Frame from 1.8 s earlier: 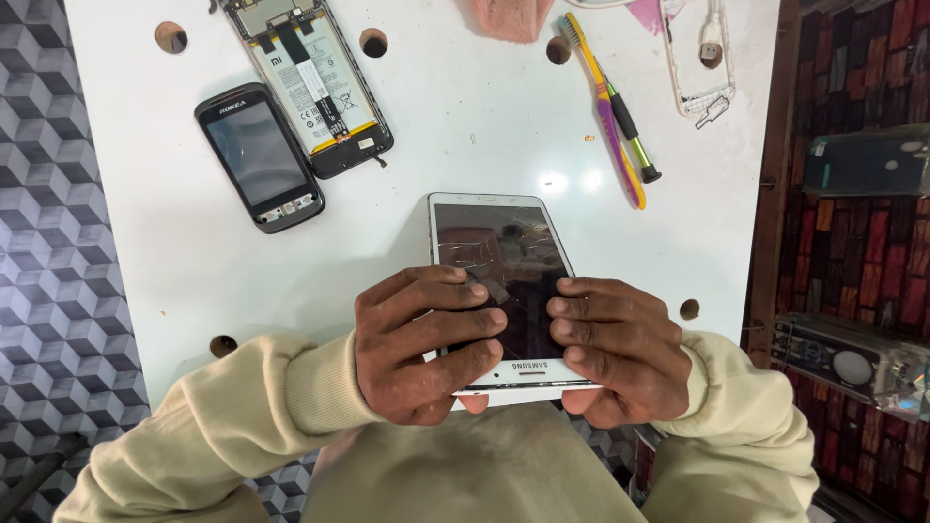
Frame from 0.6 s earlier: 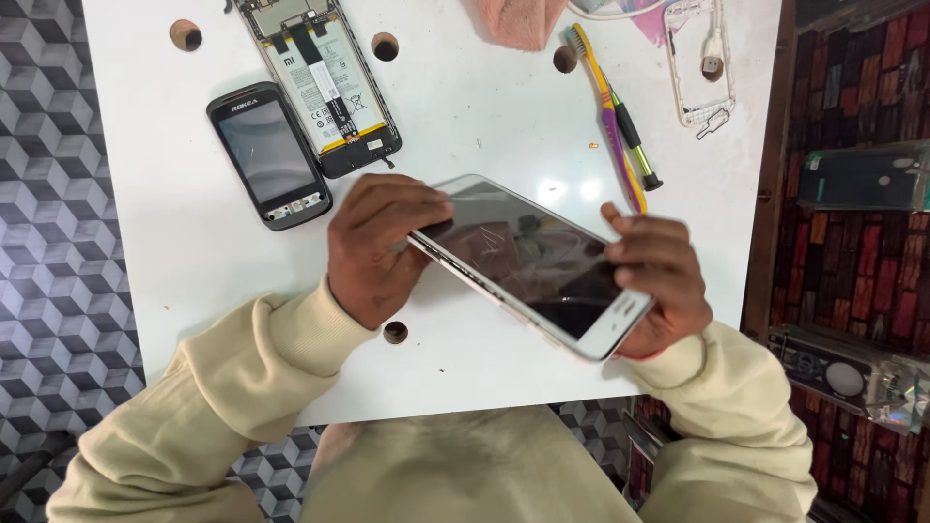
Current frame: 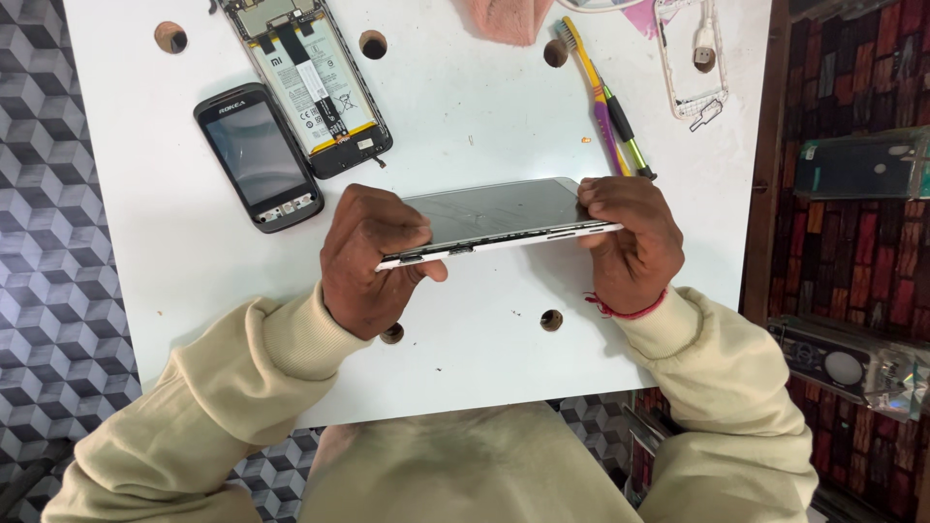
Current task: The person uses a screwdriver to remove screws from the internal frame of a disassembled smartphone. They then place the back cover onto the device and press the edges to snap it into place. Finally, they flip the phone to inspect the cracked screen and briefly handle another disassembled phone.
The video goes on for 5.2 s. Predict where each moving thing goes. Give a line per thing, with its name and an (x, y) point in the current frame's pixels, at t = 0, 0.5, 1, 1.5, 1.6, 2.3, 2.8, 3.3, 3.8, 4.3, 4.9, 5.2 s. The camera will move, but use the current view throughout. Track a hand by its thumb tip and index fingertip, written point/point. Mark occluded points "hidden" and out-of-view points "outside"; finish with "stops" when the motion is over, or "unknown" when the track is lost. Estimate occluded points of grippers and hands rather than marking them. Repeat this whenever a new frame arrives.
white Samsung tablet with cracked screen: (494, 222) (511, 237) (531, 246) (538, 241) (548, 242) (570, 246) (559, 265) (565, 259) (568, 258) (537, 252) (499, 220) (507, 224)
left hand: (458, 270)/(420, 238) (489, 301)/(463, 271) (508, 317)/(483, 283) (512, 305)/(482, 269) (509, 299)/(491, 268) (513, 311)/(494, 288) (479, 279)/(487, 278) (486, 277)/(501, 277) (492, 283)/(505, 287) (501, 301)/(477, 247) (495, 329)/(461, 265) (513, 351)/(471, 286)
right hand: (575, 233)/(597, 208) (520, 279)/(552, 255) (516, 286)/(543, 272) (486, 297)/(538, 265) (483, 299)/(525, 270) (506, 291)/(524, 286) (540, 331)/(557, 316) (504, 374)/(519, 342) (518, 352)/(531, 351) (532, 375)/(541, 356) (524, 354)/(542, 321) (498, 338)/(522, 309)

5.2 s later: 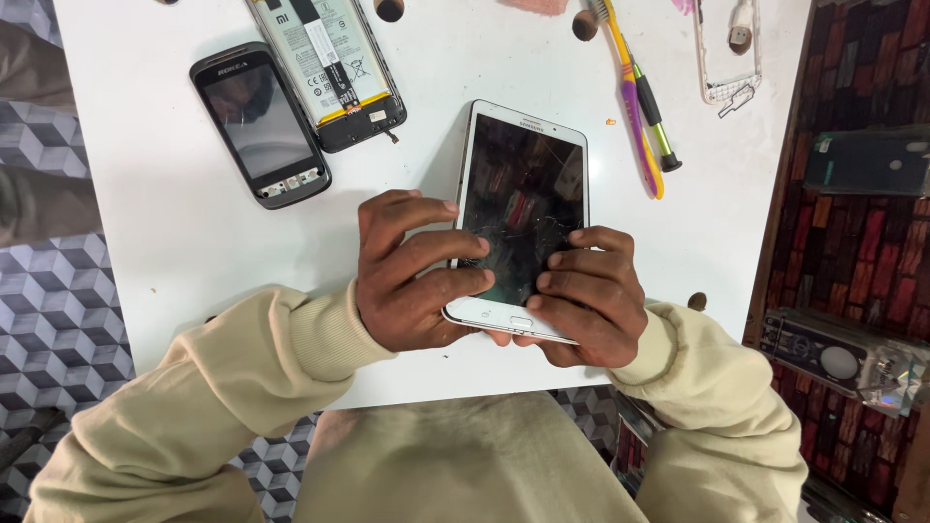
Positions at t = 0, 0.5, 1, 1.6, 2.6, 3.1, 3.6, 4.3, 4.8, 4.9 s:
white Samsung tablet with cracked screen: (520, 215) (517, 215) (521, 220) (526, 188) (521, 191) (522, 211) (517, 206) (493, 191) (515, 213) (520, 209)
left hand: (522, 349)/(480, 279) (515, 338)/(465, 293) (510, 347)/(478, 277) (471, 260)/(447, 135) (455, 209)/(486, 174) (487, 257)/(507, 215) (474, 242)/(485, 222) (469, 237)/(377, 113) (453, 228)/(417, 181) (456, 236)/(418, 204)
right hand: (506, 333)/(532, 304) (497, 337)/(532, 310) (544, 380)/(537, 309) (567, 228)/(651, 134) (580, 194)/(592, 127) (575, 192)/(573, 134) (568, 197)/(576, 133) (490, 294)/(507, 281) (622, 248)/(636, 221) (616, 245)/(628, 210)

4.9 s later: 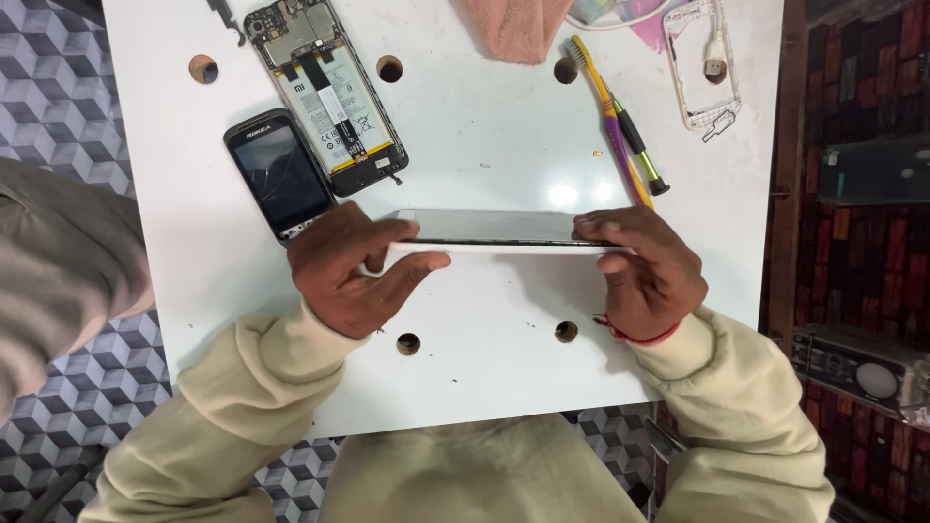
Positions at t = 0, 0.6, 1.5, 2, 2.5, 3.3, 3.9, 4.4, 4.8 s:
white Samsung tablet with cracked screen: (504, 232) (506, 255) (523, 249) (530, 247) (525, 221) (498, 215) (496, 215) (493, 208) (482, 212)
left hand: (447, 261)/(410, 233) (486, 305)/(471, 275) (466, 297)/(453, 257) (468, 303)/(465, 248) (462, 268)/(448, 216) (439, 224)/(405, 159) (420, 239)/(400, 156) (418, 206)/(370, 130) (397, 191)/(359, 124)
right hand: (597, 263)/(607, 228) (553, 280)/(572, 263) (619, 238)/(603, 204) (638, 231)/(605, 215) (622, 210)/(613, 170) (592, 214)/(587, 151) (589, 210)/(588, 151) (590, 191)/(611, 127) (581, 197)/(593, 135)

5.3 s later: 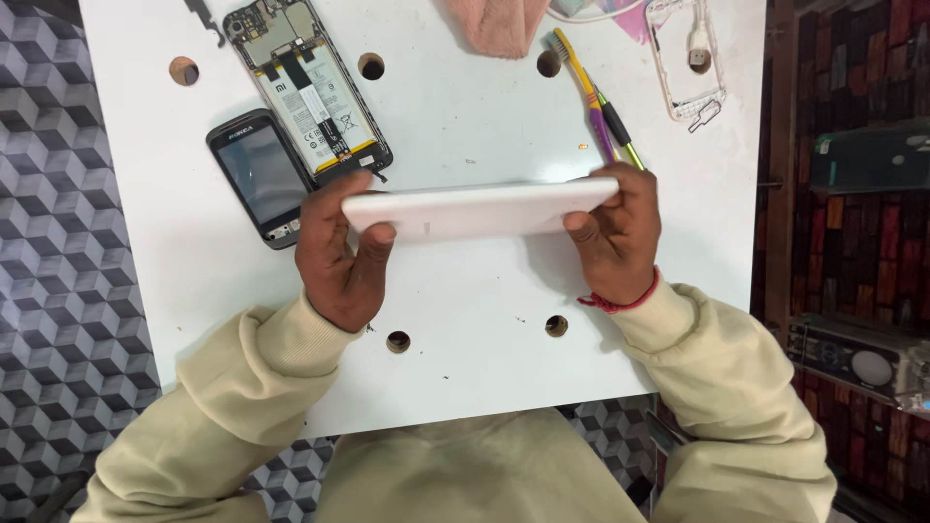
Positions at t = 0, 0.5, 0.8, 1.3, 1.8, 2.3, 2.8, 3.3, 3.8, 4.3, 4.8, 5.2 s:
white Samsung tablet with cracked screen: (480, 209) (488, 209) (487, 202) (474, 220) (474, 217) (453, 252) (482, 245) (614, 92) (594, 66) (507, 161) (467, 170) (466, 171)
left hand: (388, 226)/(364, 177) (396, 223)/(391, 198) (389, 225)/(381, 165) (380, 225)/(364, 184) (363, 223)/(365, 179) (349, 225)/(334, 133) (457, 278)/(493, 233) (318, 73)/outside (348, 37)/outside (404, 112)/(484, 85) (383, 128)/(440, 108) (407, 136)/(457, 133)
right hand: (568, 215)/(593, 176) (565, 212)/(574, 186) (545, 210)/(564, 166) (533, 223)/(536, 205) (537, 226)/(538, 203) (512, 309)/(508, 263) (467, 379)/(452, 330) (730, 290)/(845, 2) (573, 220)/outside (543, 255)/(618, 98) (515, 252)/(544, 113) (516, 250)/(542, 111)

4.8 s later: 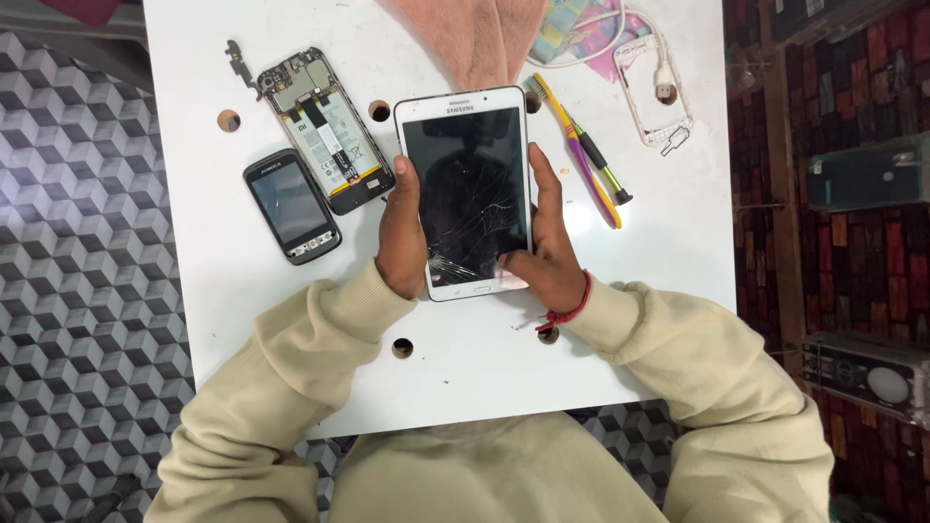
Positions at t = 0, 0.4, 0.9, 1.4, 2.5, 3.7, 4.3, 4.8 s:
left hand: (397, 161)/(446, 146) (416, 167)/(460, 166) (410, 195)/(447, 202) (403, 189)/(441, 147) (409, 198)/(424, 142) (412, 195)/(425, 140) (413, 186)/(415, 133) (412, 186)/(412, 126)
right hand: (513, 265)/(532, 145) (514, 265)/(531, 144) (506, 246)/(524, 152) (512, 245)/(518, 148) (517, 256)/(521, 146) (522, 258)/(524, 147) (517, 255)/(518, 142) (517, 251)/(519, 139)

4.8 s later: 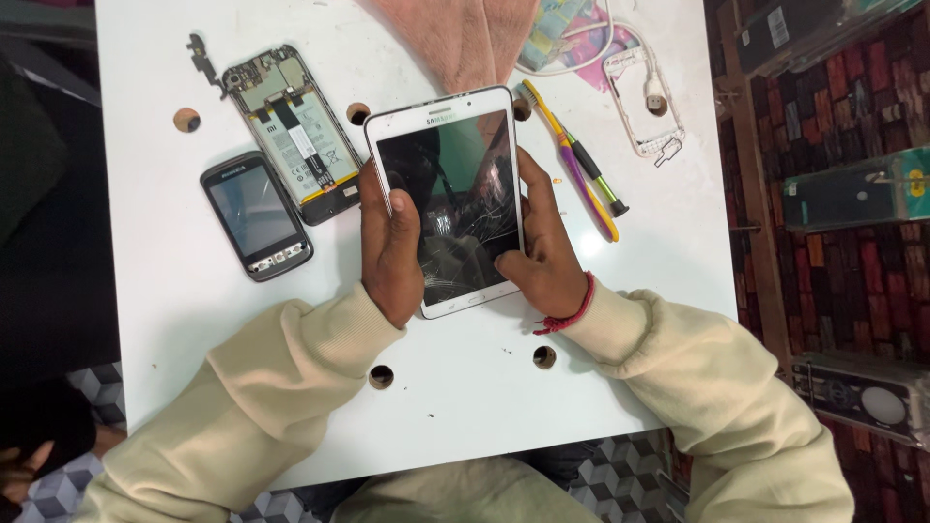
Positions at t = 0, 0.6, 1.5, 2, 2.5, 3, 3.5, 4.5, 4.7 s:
white Samsung tablet with cracked screen: (453, 206) (460, 207) (448, 204) (453, 199) (457, 191) (466, 199) (446, 241) (493, 216) (481, 233)
left hand: (398, 195)/(396, 133) (408, 243)/(413, 156) (413, 278)/(405, 174) (434, 252)/(388, 154) (447, 225)/(394, 156) (449, 230)/(393, 160) (440, 213)/(425, 153) (363, 167)/(406, 201) (368, 169)/(411, 199)
right hand: (510, 264)/(510, 146) (522, 268)/(532, 157) (511, 266)/(534, 163) (506, 263)/(536, 168) (499, 257)/(538, 158) (495, 243)/(515, 193) (473, 261)/(493, 245) (501, 239)/(479, 237) (488, 266)/(467, 285)

